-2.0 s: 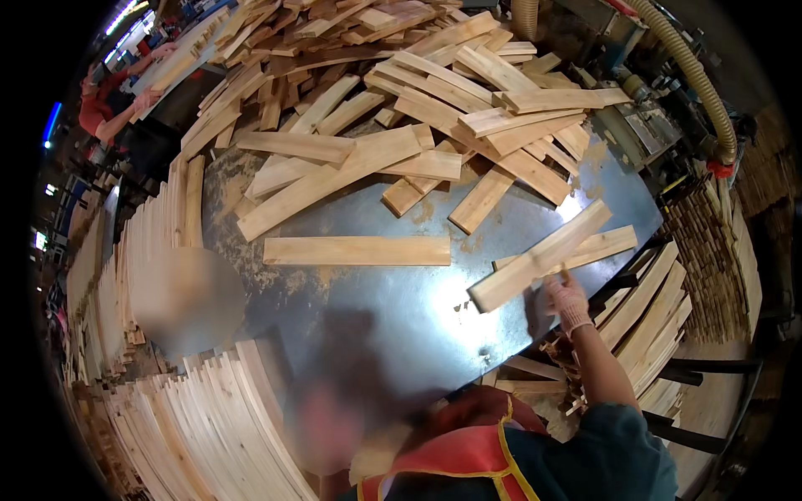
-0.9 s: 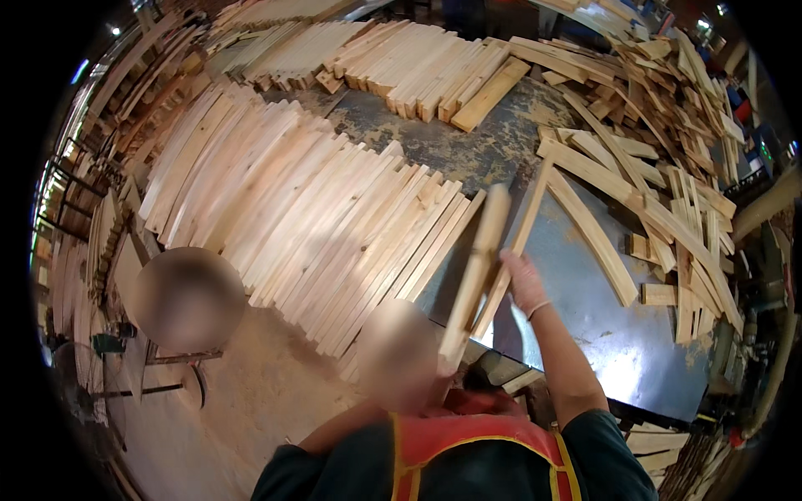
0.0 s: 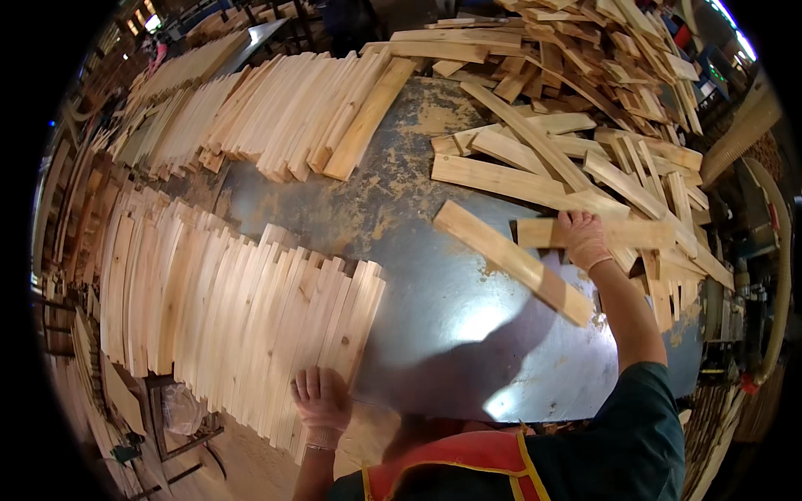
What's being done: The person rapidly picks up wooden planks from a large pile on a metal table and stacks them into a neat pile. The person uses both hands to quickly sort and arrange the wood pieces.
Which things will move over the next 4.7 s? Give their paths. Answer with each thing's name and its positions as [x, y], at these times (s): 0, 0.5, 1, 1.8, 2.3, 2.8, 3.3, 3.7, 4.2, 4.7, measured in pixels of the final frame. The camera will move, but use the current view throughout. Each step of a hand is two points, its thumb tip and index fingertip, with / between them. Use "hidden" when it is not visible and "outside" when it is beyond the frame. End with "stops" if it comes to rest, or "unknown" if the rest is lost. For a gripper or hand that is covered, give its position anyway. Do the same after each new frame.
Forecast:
wooden plank: [514, 263] [492, 276] [367, 322] hidden hidden hidden hidden hidden hidden hidden
wooden plank: [595, 233] [499, 262] [380, 317] hidden hidden hidden hidden hidden hidden hidden
wooden plank: [520, 185] [520, 185] [520, 185] [502, 206] [496, 312] [390, 359] [390, 359] hidden hidden hidden
wooden plank: hidden hidden hidden [522, 256] [522, 256] [522, 256] [516, 250] [417, 345] [425, 332] hidden
bundle of wooden planks: hidden hidden hidden hidden hidden hidden hidden hidden [302, 340] [314, 355]
left hand: [339, 388]/[329, 378] [347, 394]/[329, 369] [378, 388]/[352, 349] [363, 375]/[357, 363] [373, 388]/[349, 363] [261, 411]/[264, 407] [231, 417]/[237, 410] [257, 396]/[257, 366] [158, 350]/[152, 348] [224, 394]/[233, 397]
right hand: [570, 248]/[566, 218] [491, 297]/[500, 251] [364, 350]/[383, 324] [553, 230]/[565, 201] [485, 366]/[488, 341] [439, 346]/[453, 314] [538, 312]/[557, 281] [406, 402]/[414, 382] [389, 369]/[415, 337] [366, 379]/[398, 347]

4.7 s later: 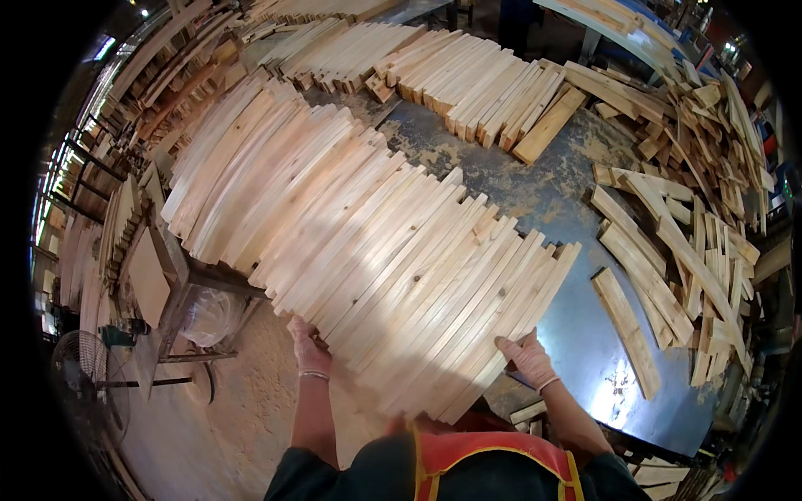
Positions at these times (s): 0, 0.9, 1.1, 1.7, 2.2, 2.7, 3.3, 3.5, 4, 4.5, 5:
bundle of wooden planks: [432, 307] [497, 295] [506, 264] [473, 81] [478, 72] stops
pair of wooden planks: hidden hidden hidden hidden [600, 234] [574, 275] [510, 254] [436, 254] [392, 240] [392, 240] hidden
wooden plank: hidden hidden hidden hidden hidden hidden [548, 251] [546, 246] [546, 246] [549, 238] [478, 249]
wooden plank: hidden hidden hidden hidden hidden [649, 225] [649, 225] [649, 225] [649, 225] [629, 215] [589, 225]
left hand: [302, 315]/[309, 322] [438, 323]/[428, 283] [440, 282]/[429, 239] [434, 58]/[423, 60] [484, 207]/[489, 170] [523, 329]/[523, 283] [462, 341]/[457, 323] [388, 344]/[373, 316] [407, 323]/[401, 274] [523, 306]/[520, 266] [470, 320]/[474, 299]
right hand: [501, 340]/[523, 323] [568, 299]/[563, 296] [574, 276]/[570, 272] [535, 92]/[536, 91] [583, 242]/[586, 215] [615, 300]/[620, 287] [488, 307]/[489, 295] [425, 269]/[440, 269] [534, 280]/[545, 254] [649, 262]/[661, 233] [597, 305]/[591, 285]

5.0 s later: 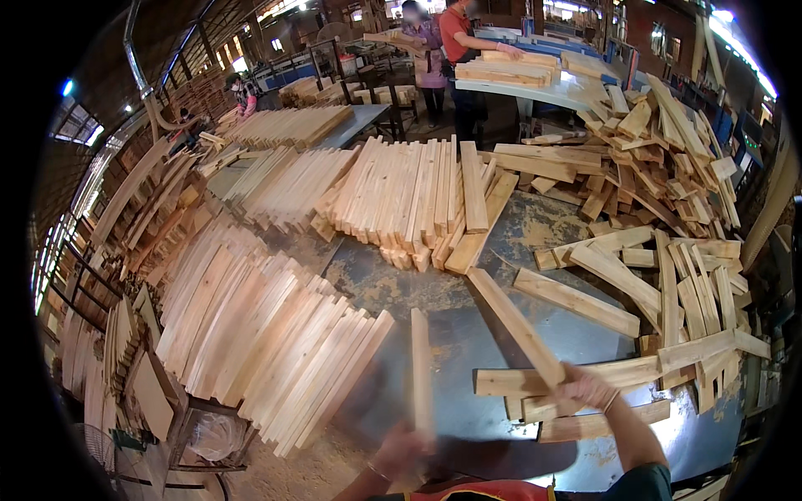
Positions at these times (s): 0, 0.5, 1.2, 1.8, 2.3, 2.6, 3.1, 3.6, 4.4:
wooden plank: [421, 376] [386, 390] [345, 381] hidden hidden hidden hidden hidden hidden
wooden plank: [520, 329] [397, 394] [355, 394] hidden hidden hidden hidden hidden hidden
wooden plank: hidden [640, 364] [618, 362] [591, 391] [388, 384] [379, 388] hidden hidden hidden
wooden plank: [520, 381] [520, 381] [520, 381] [535, 376] [379, 383] [370, 384] hidden hidden hidden
wooden plank: [586, 392] [586, 392] [586, 392] [586, 392] [586, 392] [586, 392] [572, 405] [520, 423] [385, 384]
wooden plank: hidden hidden hidden hidden [622, 386] [622, 386] [622, 386] [560, 340] [397, 394]
left hand: [425, 438]/[429, 417] [387, 449]/[384, 431] [413, 426]/[405, 390] [463, 437]/[467, 432] [385, 474]/[363, 440] [344, 445]/[327, 417] [477, 457]/[482, 417] [456, 456]/[456, 439] [377, 431]/[362, 411]
right hand: [552, 396]/[546, 376] [395, 421]/[407, 411] [600, 370]/[629, 356] [571, 414]/[578, 389] [376, 431]/[393, 420] [425, 422]/[428, 395] [538, 421]/[531, 399] [544, 357]/[542, 321] [461, 366]/[472, 350]

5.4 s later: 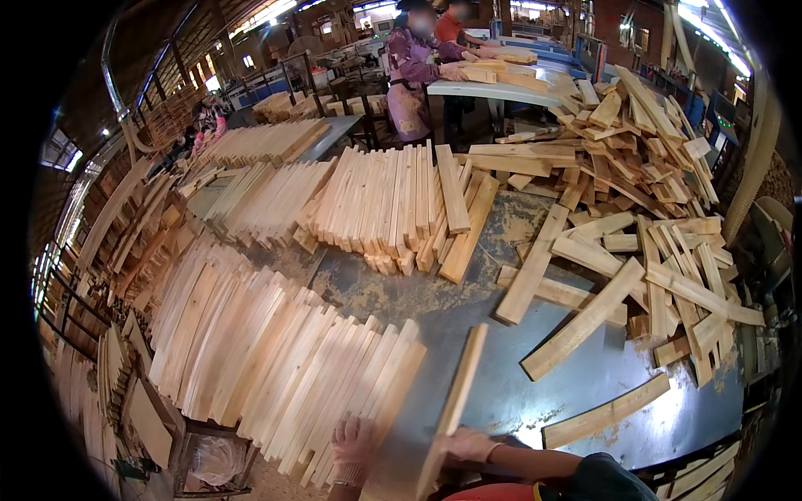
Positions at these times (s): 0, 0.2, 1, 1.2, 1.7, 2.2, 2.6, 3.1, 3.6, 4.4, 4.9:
wooden plank: [606, 411] [606, 411] [606, 411] [606, 411] [606, 411] [606, 411] [606, 411] [606, 411] [606, 411] [576, 436] [518, 397]
wooden plank: [454, 407] [400, 399] [390, 413] [390, 413] hidden hidden hidden hidden hidden hidden hidden
wooden plank: [583, 319] [583, 319] [473, 357] [471, 351] [444, 386] [401, 398] hidden hidden hidden hidden hidden
wooden plank: hidden hidden [603, 276] [603, 275] [481, 394] [415, 396] hidden hidden hidden hidden hidden
wooden plank: [533, 263] [533, 263] [533, 263] [533, 263] [533, 263] [521, 264] [502, 305] [474, 341] [437, 389] hidden hidden
wooden plank: [558, 293] [558, 293] [558, 293] [558, 293] [558, 293] [558, 293] [558, 293] [543, 303] [450, 389] hidden hidden
wooden plank: hidden hidden hidden hidden hidden hidden hidden hidden hidden [655, 343] [587, 345]
left hand: [380, 441]/[369, 424] [395, 441]/[380, 418] [457, 439]/[432, 407] [455, 435]/[435, 402] [437, 455]/[428, 434] [396, 449]/[389, 424] [420, 451]/[408, 424] [466, 434]/[445, 408] [431, 482]/[412, 452] [517, 470]/[521, 433] [491, 460]/[473, 447]
right hand: [435, 443]/[442, 439] [395, 462]/[395, 453] [525, 351]/[527, 338] [593, 292]/[606, 269] [472, 413]/[478, 401] [483, 329]/[499, 315] [493, 353]/[496, 342] [558, 331]/[564, 302] [429, 430]/[443, 419] [568, 411]/[571, 386] [592, 375]/[600, 343]

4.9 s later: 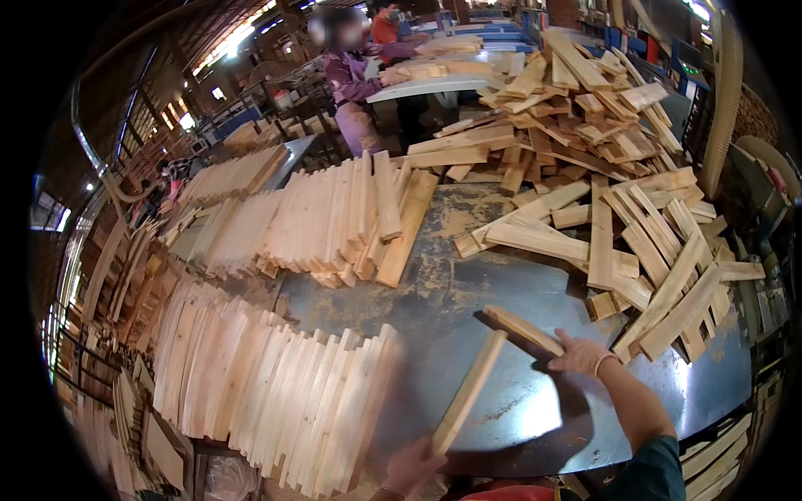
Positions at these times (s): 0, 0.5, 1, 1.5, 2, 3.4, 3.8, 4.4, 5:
wooden plank: [466, 395] [383, 403] hidden hidden hidden hidden hidden hidden hidden
wooden plank: [533, 336] [389, 406] hidden hidden hidden hidden hidden hidden hidden
pair of wooden planks: [670, 307] [670, 307] [672, 306] [668, 317] [484, 397] [396, 412] hidden hidden hidden
wooden plank: [601, 232] [601, 232] [601, 232] [601, 232] [601, 232] [509, 339] [480, 362] [409, 409] hidden
wooden plank: [551, 244] [551, 244] [551, 244] [551, 244] [551, 244] [564, 248] [538, 243] [422, 397] hidden
left hand: [446, 459]/[432, 446] [396, 470]/[369, 440] [395, 468]/[376, 439] [501, 453]/[496, 418] [496, 452]/[477, 422] [501, 419]/[482, 386] [477, 433]/[467, 413] [421, 465]/[403, 442] [484, 457]/[477, 437]
right hand: [548, 367]/[558, 329] [380, 438]/[405, 422] [632, 343]/[648, 339] [629, 356]/[626, 352] [496, 463]/[487, 455] [582, 294]/[589, 265] [571, 295]/[573, 270] [413, 469]/[419, 461] [646, 281]/[658, 255]

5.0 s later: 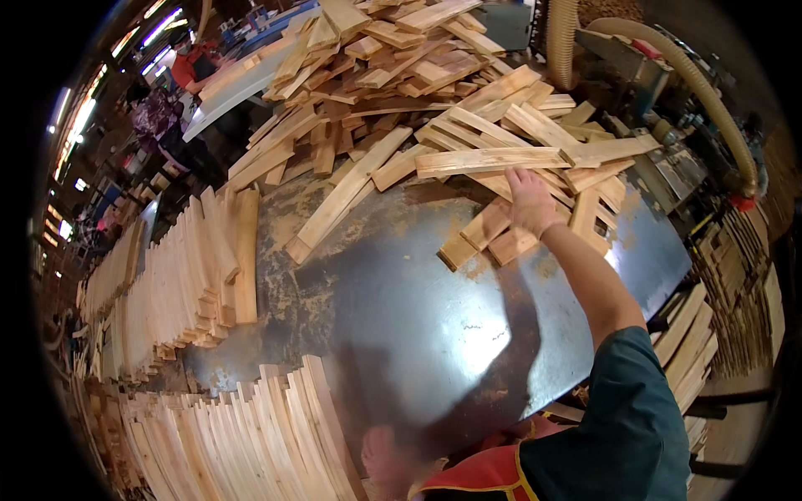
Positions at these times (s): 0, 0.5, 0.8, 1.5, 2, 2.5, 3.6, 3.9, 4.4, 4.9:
wooden plank: [491, 160] [487, 203] [444, 323] hidden hidden hidden hidden hidden hidden hidden
bundle of wooden planks: hidden hidden hidden [342, 432] [365, 418] [268, 345] [305, 462] [322, 436] [329, 428] [249, 360]
left hand: [410, 448]/[390, 432] [439, 440]/[403, 421] [413, 448]/[389, 435] outside/[361, 500] [352, 434]/[346, 434] [295, 400]/[246, 384] outside outside [333, 488]/[311, 467] [242, 428]/[225, 402]
right hand: [504, 205]/[510, 173] [476, 232]/[474, 205] [416, 318]/[438, 307] [351, 416]/[357, 397] [362, 404]/[372, 377] [306, 386]/[305, 332] [354, 465]/[358, 433] [360, 433]/[361, 412] [361, 403]/[378, 383] [288, 333]/[298, 318]

